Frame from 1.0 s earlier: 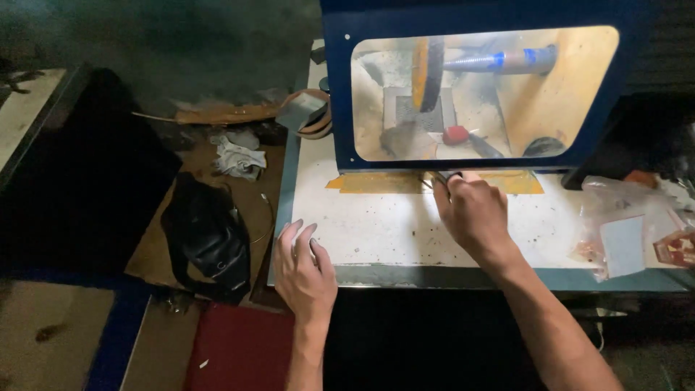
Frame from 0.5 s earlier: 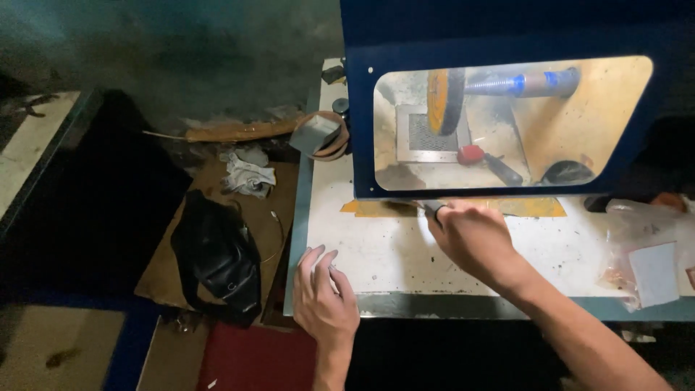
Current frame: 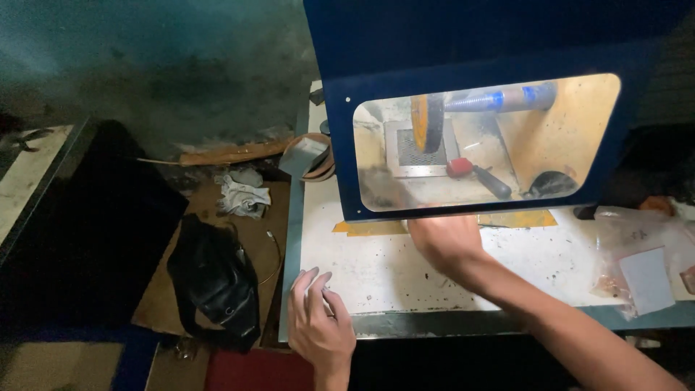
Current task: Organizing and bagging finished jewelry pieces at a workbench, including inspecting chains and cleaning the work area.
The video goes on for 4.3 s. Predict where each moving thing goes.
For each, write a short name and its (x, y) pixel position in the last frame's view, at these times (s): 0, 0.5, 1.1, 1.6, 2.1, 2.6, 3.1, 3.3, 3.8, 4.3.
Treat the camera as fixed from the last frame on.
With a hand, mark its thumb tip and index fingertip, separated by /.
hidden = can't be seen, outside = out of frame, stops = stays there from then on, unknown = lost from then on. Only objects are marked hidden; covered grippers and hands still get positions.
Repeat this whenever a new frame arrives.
wide paintbrush with gray handle: (394, 199) (401, 201) (466, 253) (463, 252) (464, 251) (450, 242) (510, 224) (487, 166) (485, 155) (482, 154)
black-handled hand tool: (491, 182) (491, 182) (491, 182) (483, 178) (477, 174) (574, 272) stops
left hand: (322, 288)/(327, 277) (321, 290)/(327, 279) (447, 254)/(451, 232) (479, 179)/(496, 170) (466, 171)/(481, 164) (548, 256)/(568, 250) (438, 279)/(445, 257) (406, 283)/(413, 267) (431, 301)/(440, 285) (516, 382)/(518, 372)
right hand: (417, 215)/(428, 231) (442, 224)/(448, 246) (482, 284)/(499, 288) (477, 284)/(495, 285) (475, 282)/(494, 286) (486, 297)/(498, 282) (519, 246)/(518, 258) (493, 204)/(486, 204) (499, 192)/(490, 193) (501, 191)/(496, 198)

